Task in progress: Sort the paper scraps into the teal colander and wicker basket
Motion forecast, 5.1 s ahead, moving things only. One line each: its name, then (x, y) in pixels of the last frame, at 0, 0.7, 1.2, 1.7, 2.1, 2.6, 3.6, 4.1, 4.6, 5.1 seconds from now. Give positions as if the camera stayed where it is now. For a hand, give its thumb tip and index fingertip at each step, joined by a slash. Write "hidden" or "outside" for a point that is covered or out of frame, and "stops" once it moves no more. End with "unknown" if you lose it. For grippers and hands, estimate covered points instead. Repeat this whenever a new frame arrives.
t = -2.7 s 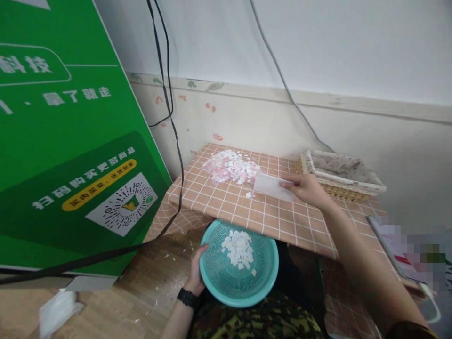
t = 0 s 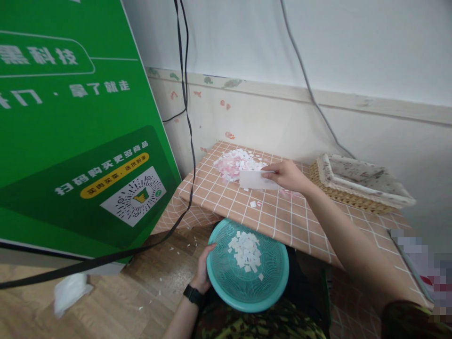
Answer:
teal plastic colander: (248, 265) (248, 264) (248, 265) (248, 265) (242, 266) (237, 262) (236, 258) (229, 252) (226, 253) (225, 252)
white scraper card: (258, 180) (265, 180) (264, 182) (256, 189) (274, 202) (269, 211) (275, 206) (274, 210) (273, 208) (263, 203)
small clump of white paper scraps: (255, 204) (255, 204) (255, 204) (255, 204) (251, 202) (252, 198) (255, 204) (246, 208) (241, 206) (235, 207)
left hand: (216, 244)/(221, 246) (216, 244)/(221, 246) (216, 244)/(221, 246) (216, 244)/(220, 246) (210, 246)/(213, 246) (204, 239)/(210, 240) (201, 245)/(206, 246) (196, 234)/(202, 231) (195, 238)/(202, 235) (193, 234)/(199, 233)
right hand: (266, 174)/(261, 175) (273, 174)/(267, 174) (272, 177)/(267, 175) (268, 188)/(261, 185) (290, 208)/(282, 201) (281, 220)/(275, 209) (288, 214)/(290, 201) (287, 210)/(287, 202) (286, 209)/(288, 201) (277, 204)/(277, 196)

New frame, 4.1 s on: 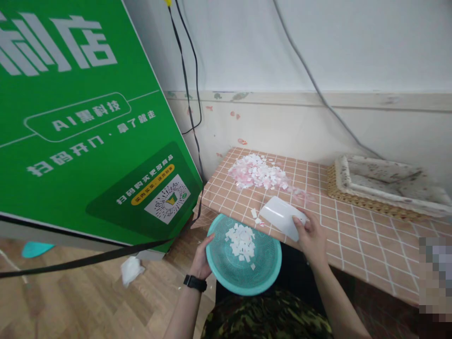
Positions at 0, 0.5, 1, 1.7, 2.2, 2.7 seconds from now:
teal plastic colander: (244, 253) (242, 254) (241, 253) (238, 256) (251, 262) hidden
white scraper card: (284, 218) (283, 216) (273, 212) (304, 201) (281, 178) (255, 202)
left hand: (216, 237)/(221, 235) (215, 240)/(221, 238) (214, 237)/(219, 236) (213, 240)/(218, 240) (225, 245)/(230, 246) unknown
right hand: (297, 219)/(298, 210) (295, 218)/(299, 209) (285, 214)/(287, 204) (317, 205)/(316, 206) (293, 178)/(292, 182) (270, 210)/(261, 203)

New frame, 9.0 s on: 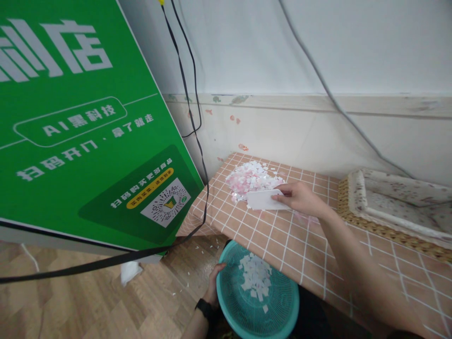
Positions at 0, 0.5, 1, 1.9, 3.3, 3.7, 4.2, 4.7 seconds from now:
teal plastic colander: hidden hidden (251, 289) (240, 287) (228, 286) stops
white scraper card: (268, 199) (266, 197) (254, 195) (263, 208) (258, 225) (258, 228) (256, 229) (266, 233)
small clump of white paper scraps: hidden (249, 207) (248, 206) (246, 212) (241, 218) (241, 227) (239, 227) (238, 229)
right hand: (276, 196)/(277, 201) (272, 195)/(271, 198) (268, 195)/(263, 196) (272, 207)/(270, 210) (265, 236)/(262, 229) (266, 238)/(262, 234) (266, 240)/(263, 234) (276, 237)/(276, 233)

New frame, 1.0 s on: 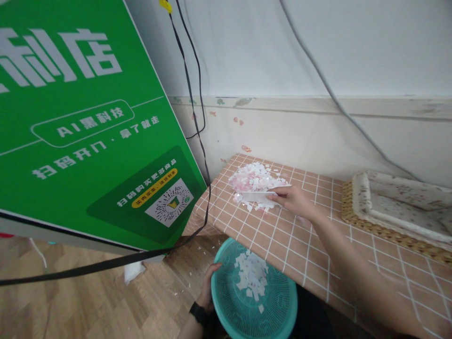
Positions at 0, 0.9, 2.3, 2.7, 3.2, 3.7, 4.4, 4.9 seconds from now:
teal plastic colander: (254, 290) (242, 288) (230, 286) stops
white scraper card: (257, 196) (266, 208) (260, 226) (260, 229) (259, 229) (268, 233) (250, 245) (278, 217)
small clump of white paper scraps: (251, 206) (249, 212) (243, 219) (243, 227) (241, 227) (241, 230) (227, 249) hidden
left hand: (221, 261)/(228, 264) (211, 255)/(216, 258) (203, 255)/(208, 257) stops
right hand: (271, 196)/(266, 197) (274, 208)/(272, 211) (268, 236)/(265, 230) (268, 238)/(265, 235) (268, 240)/(265, 235) (279, 238)/(278, 234) (264, 246)/(261, 242) (290, 224)/(290, 220)

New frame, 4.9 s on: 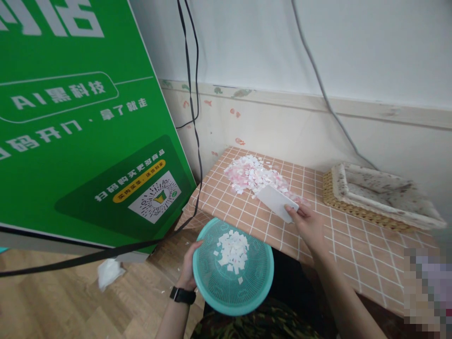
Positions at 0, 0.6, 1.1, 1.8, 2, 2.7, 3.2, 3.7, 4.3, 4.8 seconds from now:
white scraper card: (277, 202) (271, 192) (276, 190) (275, 188) (271, 191) (273, 189) (273, 192) (275, 194) (267, 195) (270, 198)
right hand: (288, 207)/(286, 204) (282, 192)/(282, 194) (290, 188)/(292, 192) (283, 187)/(282, 188) (283, 190)/(281, 191) (284, 190)/(283, 191) (281, 193)/(281, 195) (284, 192)/(283, 193) (276, 193)/(275, 195) (279, 197)/(279, 199)

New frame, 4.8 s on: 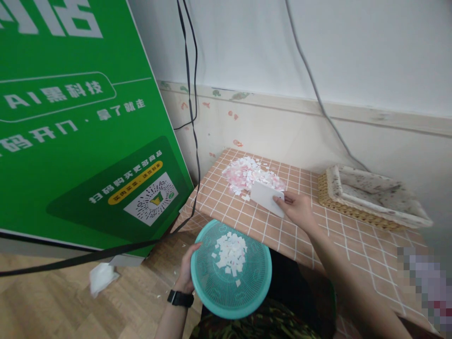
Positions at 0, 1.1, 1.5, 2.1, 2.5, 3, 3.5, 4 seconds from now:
white scraper card: (268, 199) (262, 206) (255, 205) (249, 207) (245, 221) (276, 205) (271, 194) (280, 198)
small clump of white paper scraps: (246, 197) (244, 199) (240, 201) (236, 205) (231, 220) hidden hidden hidden
right hand: (276, 198)/(276, 200) (269, 213)/(268, 214) (264, 212)/(262, 211) (258, 214)/(254, 211) (258, 229)/(251, 225) (289, 209)/(287, 208) (281, 198)/(279, 196) (291, 200)/(290, 202)

